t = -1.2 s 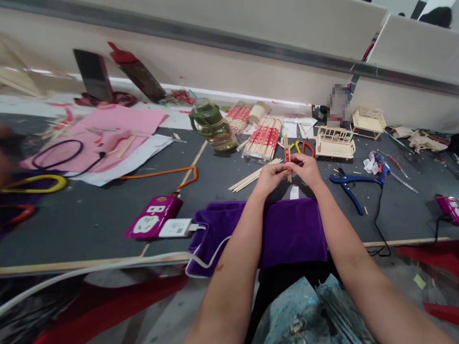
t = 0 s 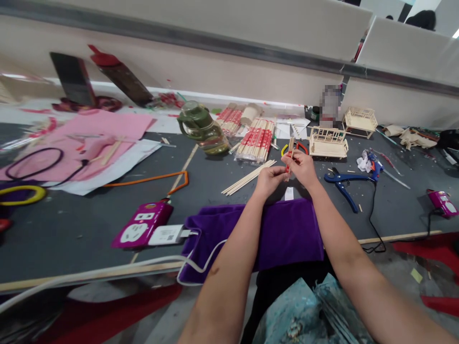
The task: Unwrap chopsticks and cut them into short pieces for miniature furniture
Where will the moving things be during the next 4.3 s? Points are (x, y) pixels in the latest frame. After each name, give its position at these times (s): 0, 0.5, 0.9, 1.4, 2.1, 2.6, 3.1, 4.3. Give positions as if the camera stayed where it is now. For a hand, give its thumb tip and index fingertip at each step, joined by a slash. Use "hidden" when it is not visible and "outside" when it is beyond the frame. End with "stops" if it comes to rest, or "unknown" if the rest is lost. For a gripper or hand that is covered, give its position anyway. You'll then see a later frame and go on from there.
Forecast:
right hand: (283, 156)/(283, 161) (286, 154)/(286, 156) (283, 156)/(283, 161) (282, 158)/(283, 162) (288, 148)/(285, 151) (288, 146)/(287, 149) (300, 126)/(299, 131) (281, 158)/(280, 161)

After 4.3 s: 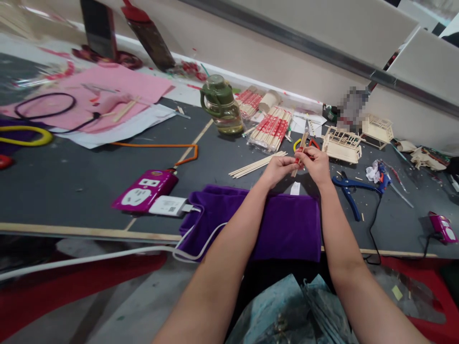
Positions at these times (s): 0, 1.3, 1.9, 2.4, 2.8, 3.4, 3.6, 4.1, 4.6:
pair of bamboo chopsticks: (300, 155) (308, 165) (308, 170) stops
clear chopstick wrapper with red print: (299, 158) (307, 166) (308, 169) (308, 168) (307, 166) (303, 167) (303, 168) stops
blue-handled cutter: (350, 189) (350, 189) (350, 189) (351, 191) (344, 180) (322, 174) (319, 174) (318, 177) (318, 179)
left hand: (302, 167)/(302, 167) (307, 169)/(300, 173) (312, 173)/(308, 177) (314, 173)/(307, 176) (312, 169)/(306, 174) (308, 171)/(301, 178) (309, 171)/(302, 177) (304, 174)/(299, 181) (304, 173)/(299, 182)
right hand: (297, 153)/(294, 156) (314, 154)/(312, 159) (335, 185)/(336, 178) (345, 200)/(354, 181) (341, 196)/(345, 175) (325, 196)/(326, 170) (322, 198)/(324, 170) (323, 198)/(323, 174) (321, 196)/(318, 176)

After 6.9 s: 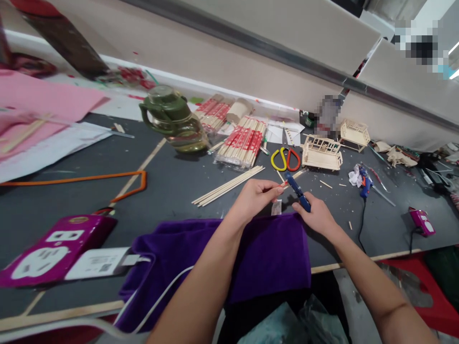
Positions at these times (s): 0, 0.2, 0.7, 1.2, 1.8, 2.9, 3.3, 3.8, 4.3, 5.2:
pair of bamboo chopsticks: (284, 184) (287, 187) (286, 188) (289, 189) (291, 187) (290, 188) (289, 192) stops
clear chopstick wrapper with red print: (284, 184) (287, 187) (286, 188) (288, 189) (289, 188) (288, 189) (289, 192) (286, 195) (287, 190) (290, 191)
blue-handled cutter: (300, 194) (301, 196) (301, 198) (302, 200) (306, 200) (304, 199) (301, 205) (298, 206) (299, 202) (297, 204)
left hand: (285, 190)/(280, 201) (288, 190)/(282, 201) (289, 188)/(285, 195) (293, 190)/(285, 198) (296, 194)/(288, 194) (292, 189)/(291, 188) (296, 194)/(291, 200) (292, 197)/(284, 204) (294, 193)/(288, 195) (294, 192)/(282, 204)
right hand: (293, 205)/(299, 208) (294, 204)/(299, 208) (298, 209)/(300, 206) (305, 215)/(303, 197) (310, 216)/(305, 193) (306, 213)/(307, 191) (304, 218)/(303, 195) (302, 219)/(301, 195) (306, 216)/(305, 194) (306, 222)/(303, 198)

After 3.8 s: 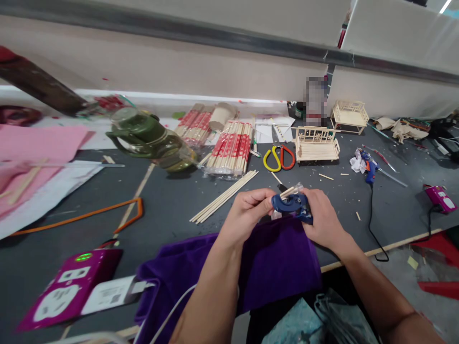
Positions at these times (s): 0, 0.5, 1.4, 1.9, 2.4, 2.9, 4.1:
pair of bamboo chopsticks: (276, 199) (277, 192) (279, 196) (278, 199) (278, 197) (280, 196) (287, 184)
clear chopstick wrapper with red print: (276, 199) (277, 192) (281, 194) (281, 197) (280, 196) (280, 196) (287, 184)
blue-handled cutter: (296, 205) (297, 200) (295, 204) (295, 206) (295, 201) (303, 202) (315, 207)
left hand: (281, 201)/(277, 209) (285, 195)/(281, 197) (283, 195)/(275, 208) (282, 201)/(278, 209) (283, 196)/(281, 201) (283, 196)/(283, 196) (288, 189)/(293, 191)
right hand: (303, 218)/(298, 193) (307, 214)/(302, 191) (308, 220)/(301, 196) (308, 216)/(298, 192) (310, 214)/(301, 185) (315, 213)/(311, 183) (290, 178)/(290, 183)

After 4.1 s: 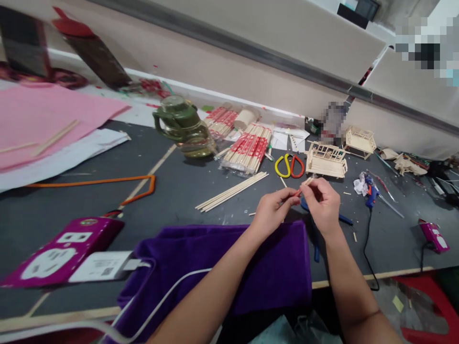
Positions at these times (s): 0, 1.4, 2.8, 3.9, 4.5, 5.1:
pair of bamboo chopsticks: (298, 192) (323, 228) (304, 195) (311, 188) (312, 186) (308, 186)
left hand: (298, 197)/(300, 200) (292, 193)/(291, 202) (301, 199)/(302, 204) (286, 194)/(293, 191) (286, 194)/(287, 189) (284, 190)/(283, 186)
right hand: (305, 187)/(303, 191) (334, 180)/(331, 183) (320, 177)/(310, 176) (346, 178)/(341, 178) (348, 179)/(344, 177) (344, 179)/(341, 180)

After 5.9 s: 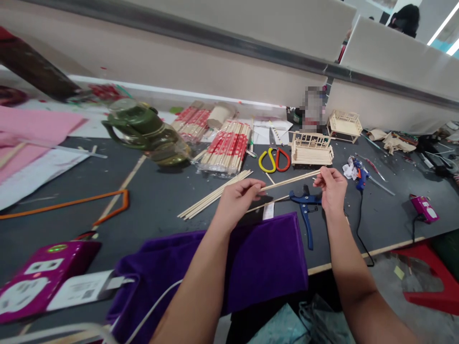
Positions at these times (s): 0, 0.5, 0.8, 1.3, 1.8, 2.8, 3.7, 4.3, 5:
pair of bamboo chopsticks: (288, 182) (277, 199) (271, 209) (269, 225) (268, 215) (266, 213) (271, 208) (270, 210) (273, 202)
blue-handled cutter: (308, 207) (308, 207) (308, 207) (308, 207) (308, 207) (304, 200) (296, 201) (297, 203) (297, 206)
left hand: (265, 185)/(266, 185) (281, 195)/(284, 199) (286, 199)/(283, 205) (291, 202)/(288, 204) (286, 194)/(282, 196) (283, 193)/(280, 193) (284, 198)/(284, 196) (283, 198)/(284, 195) (282, 201)/(283, 199)
right hand: (322, 167)/(322, 173) (285, 185)/(289, 192) (284, 186)/(288, 193) (288, 185)/(292, 191) (304, 225)/(322, 194) (317, 206)/(299, 206) (308, 205)/(300, 202) unknown

